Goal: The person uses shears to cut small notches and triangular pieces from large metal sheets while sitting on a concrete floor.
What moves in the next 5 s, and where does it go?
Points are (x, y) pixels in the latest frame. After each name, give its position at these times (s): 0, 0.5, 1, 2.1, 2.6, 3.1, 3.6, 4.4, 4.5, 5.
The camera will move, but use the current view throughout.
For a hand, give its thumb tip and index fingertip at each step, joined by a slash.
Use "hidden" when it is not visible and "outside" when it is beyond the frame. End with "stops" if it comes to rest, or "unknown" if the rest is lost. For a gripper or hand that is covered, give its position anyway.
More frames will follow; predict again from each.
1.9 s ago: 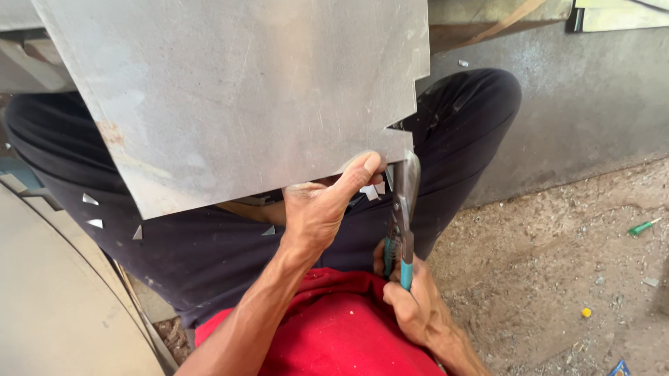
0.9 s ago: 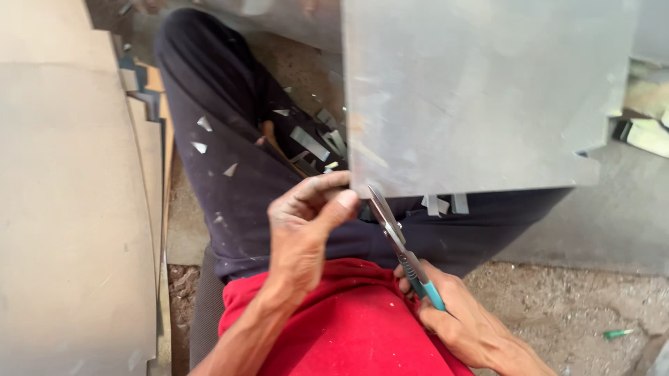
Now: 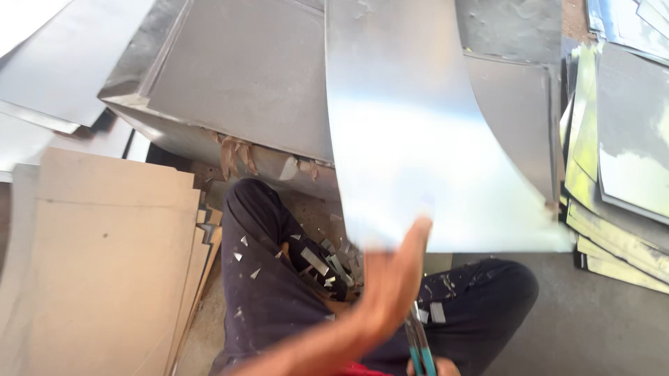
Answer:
tin snips with teal handles: (418, 339) (399, 301) (302, 264) (377, 279) (337, 248) (358, 268) (430, 343) (399, 288) (399, 286) (394, 281)
large curved metal sheet with notched corners: (418, 131) (356, 108) (139, 286) (185, 259) stops
large curved grey metal sheet: (267, 78) (267, 78) (267, 78) (357, 129) (330, 140) (341, 149) (401, 169) (442, 189) stops
left hand: (426, 222)/(416, 209) (263, 119)/(265, 105) outside (249, 199)/(249, 196) (264, 233)/(242, 226) (239, 203)/(246, 205) (371, 217)/(370, 239) (381, 226)/(384, 225) (381, 225)/(385, 224) (382, 204)/(383, 212)
right hand: (419, 369)/(414, 356) (399, 347)/(387, 338) (312, 302)/(300, 300) (383, 319)/(370, 316) (371, 281)/(355, 270) (395, 284)/(391, 281) outside (381, 339)/(374, 314) (379, 337)/(372, 309) (378, 327)/(370, 315)

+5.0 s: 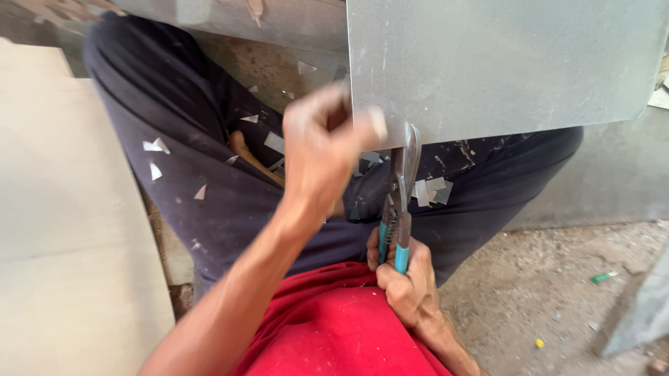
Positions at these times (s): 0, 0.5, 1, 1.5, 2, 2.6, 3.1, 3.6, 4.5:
tin snips with teal handles: (399, 201) (463, 269) (465, 226) (420, 245) (394, 232) (398, 232) (392, 229) (390, 220) (438, 230)
large curved grey metal sheet: (502, 65) (434, 76) (415, 84) (405, 69) (373, 70) (368, 78) (366, 82) (381, 76) (366, 44)
small rectangular metal strip: hidden hidden hidden hidden hidden (316, 183) (328, 192) (345, 202) hidden
left hand: (379, 109)/(379, 119) (441, 146)/(428, 161) (491, 165)/(485, 157) (435, 143)/(425, 125) (323, 201)/(323, 194) (321, 200)/(324, 196) (334, 208)/(335, 207) (338, 217)/(334, 212) (443, 157)/(435, 150)
right hand: (387, 268)/(374, 250) (431, 318)/(421, 273) (442, 283)/(431, 264) (427, 302)/(415, 294) (421, 307)/(388, 252) (422, 297)/(401, 268) (419, 284)/(403, 266) (418, 276)/(414, 265) (409, 278)/(395, 235)

